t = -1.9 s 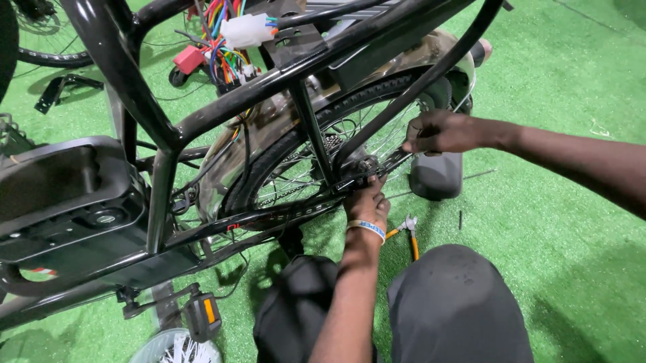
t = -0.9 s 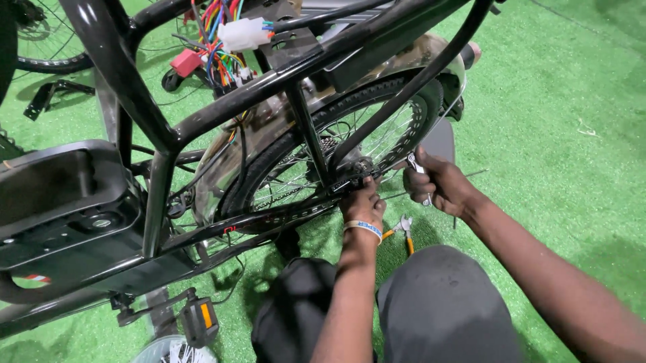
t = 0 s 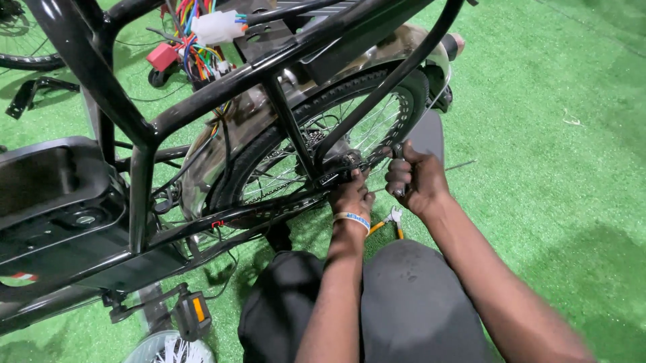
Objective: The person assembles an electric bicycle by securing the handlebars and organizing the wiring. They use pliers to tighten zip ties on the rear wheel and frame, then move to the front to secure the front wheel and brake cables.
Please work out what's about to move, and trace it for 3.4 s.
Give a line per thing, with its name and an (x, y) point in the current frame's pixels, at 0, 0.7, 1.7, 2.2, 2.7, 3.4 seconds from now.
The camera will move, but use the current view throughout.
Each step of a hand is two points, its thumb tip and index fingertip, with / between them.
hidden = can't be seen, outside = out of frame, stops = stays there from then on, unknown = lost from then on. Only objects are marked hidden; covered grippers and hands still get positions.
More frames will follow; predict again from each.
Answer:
small silver metal wrench: (399, 169) (398, 167) (356, 156) (348, 159) (355, 160) (378, 152)
left hand: (355, 170)/(365, 171) (355, 165)/(356, 173) (337, 195)/(335, 188) (312, 201)/(308, 171) (322, 191)/(326, 178) (254, 199)/(261, 195)
right hand: (408, 140)/(394, 151) (411, 141)/(399, 148) (352, 168)/(348, 160) (350, 168)/(348, 162) (356, 175)/(352, 165) (353, 163)/(363, 168)

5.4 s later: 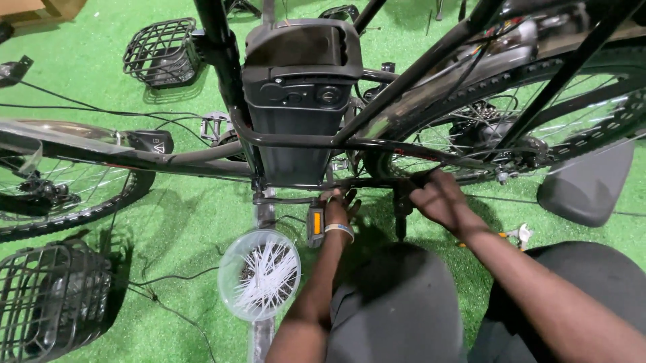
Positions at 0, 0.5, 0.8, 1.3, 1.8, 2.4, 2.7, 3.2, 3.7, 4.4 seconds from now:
left hand: (338, 189)/(336, 188) (321, 197)/(327, 188) (322, 186)/(328, 185) (342, 189)/(342, 190) (339, 196)/(338, 191) (349, 200)/(358, 194) (356, 225)/(353, 214) (250, 191)/(247, 192) (265, 196)/(257, 194) (292, 295)/(280, 285)
right hand: (438, 172)/(418, 171) (430, 171)/(412, 168) (425, 188)/(401, 187) (370, 202)/(385, 213) (368, 198)/(380, 203) (366, 178)/(372, 185) (369, 185)/(371, 184) (378, 193)/(383, 203) (363, 209)/(368, 212) (346, 220)/(357, 228)

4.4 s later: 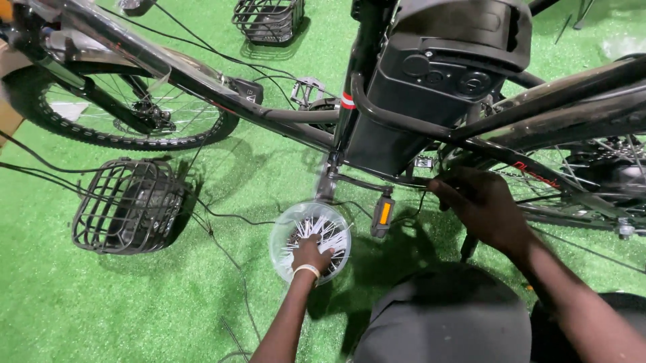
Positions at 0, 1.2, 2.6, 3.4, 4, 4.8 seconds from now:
small silver metal wrench: hidden (348, 139) (229, 43) hidden hidden (233, 162)
left hand: (330, 250)/(319, 239) (239, 174)/(225, 158) (76, 54)/(38, 40) (87, 7)/(65, 18) (85, 26)/(50, 25) (103, 66)/(65, 44)
right hand: (435, 190)/(441, 202) (330, 161)/(329, 126) (202, 71)/(210, 31) (266, 89)/(286, 81) (251, 78)/(279, 73) (214, 127)/(217, 126)

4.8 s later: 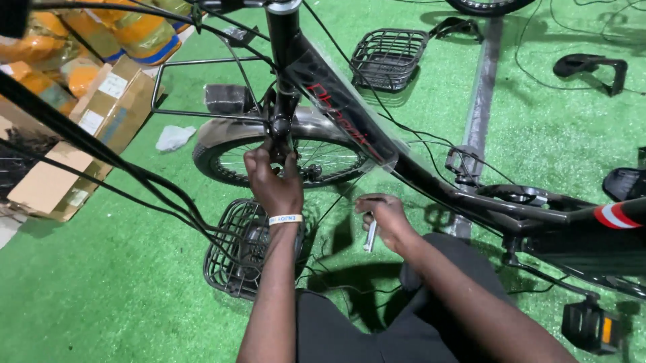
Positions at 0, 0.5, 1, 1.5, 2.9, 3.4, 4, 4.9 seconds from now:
small silver metal wrench: (371, 233) (335, 208) (340, 210) (342, 208) (347, 213) (354, 211) stops
left hand: (291, 156)/(274, 143) (303, 168)/(293, 172) (312, 176)/(311, 177) (317, 176)/(319, 187) (328, 176)/(322, 192) stops
right hand: (359, 202)/(358, 199) (336, 179)/(336, 182) (332, 184)/(335, 189) (334, 189)/(336, 190) (336, 189)/(338, 190) (343, 187)/(337, 191) (335, 186)/(336, 186) (336, 188)/(343, 189)

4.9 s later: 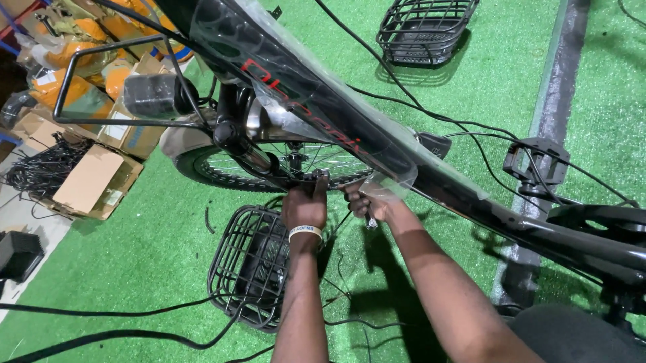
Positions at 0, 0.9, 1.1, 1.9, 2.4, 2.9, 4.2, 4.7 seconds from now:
small silver metal wrench: (370, 218) (365, 222) (372, 215) (366, 224) (357, 196) (374, 205) (360, 194) (357, 195)
left hand: (327, 183)/(321, 196) (327, 183)/(322, 195) (327, 184)/(322, 195) (328, 185)/(321, 195) (331, 180)/(323, 192) (349, 196)/(346, 195) (345, 187)/(342, 191) (349, 180)/(344, 185)
right hand: (346, 189)/(355, 189) (343, 193)/(352, 190) (348, 191)/(358, 189) (345, 185)/(347, 189) (339, 185)/(349, 195) (361, 191)/(359, 198) (362, 198)/(371, 191) (356, 198)/(352, 190)

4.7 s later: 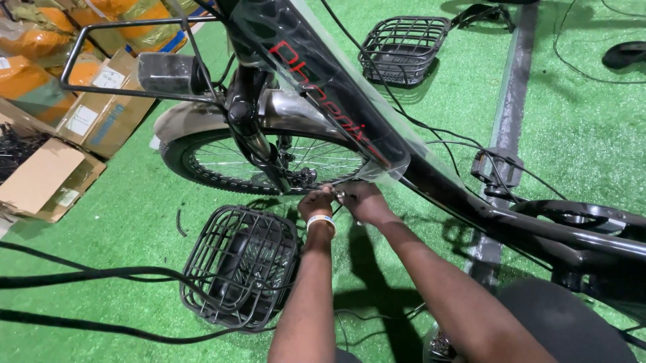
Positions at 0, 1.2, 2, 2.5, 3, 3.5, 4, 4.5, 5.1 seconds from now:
small silver metal wrench: (342, 197) (342, 197) (345, 195) (345, 197) (346, 197) (347, 202) (348, 207) (348, 197) (367, 226)
left hand: (332, 184)/(327, 188) (323, 189)/(317, 199) (333, 188)/(327, 194) (331, 188)/(329, 190) (327, 189)/(324, 192) (326, 190)/(325, 191) (324, 190)/(320, 194) (324, 191)/(323, 195) (330, 188)/(327, 193)
right hand: (341, 199)/(338, 192) (340, 198)/(338, 195) (343, 197)/(338, 197) (345, 203)/(344, 195) (344, 199)/(341, 192) (344, 206)/(344, 196) (342, 209)/(337, 199) (343, 197)/(345, 200) (354, 184)/(352, 206)

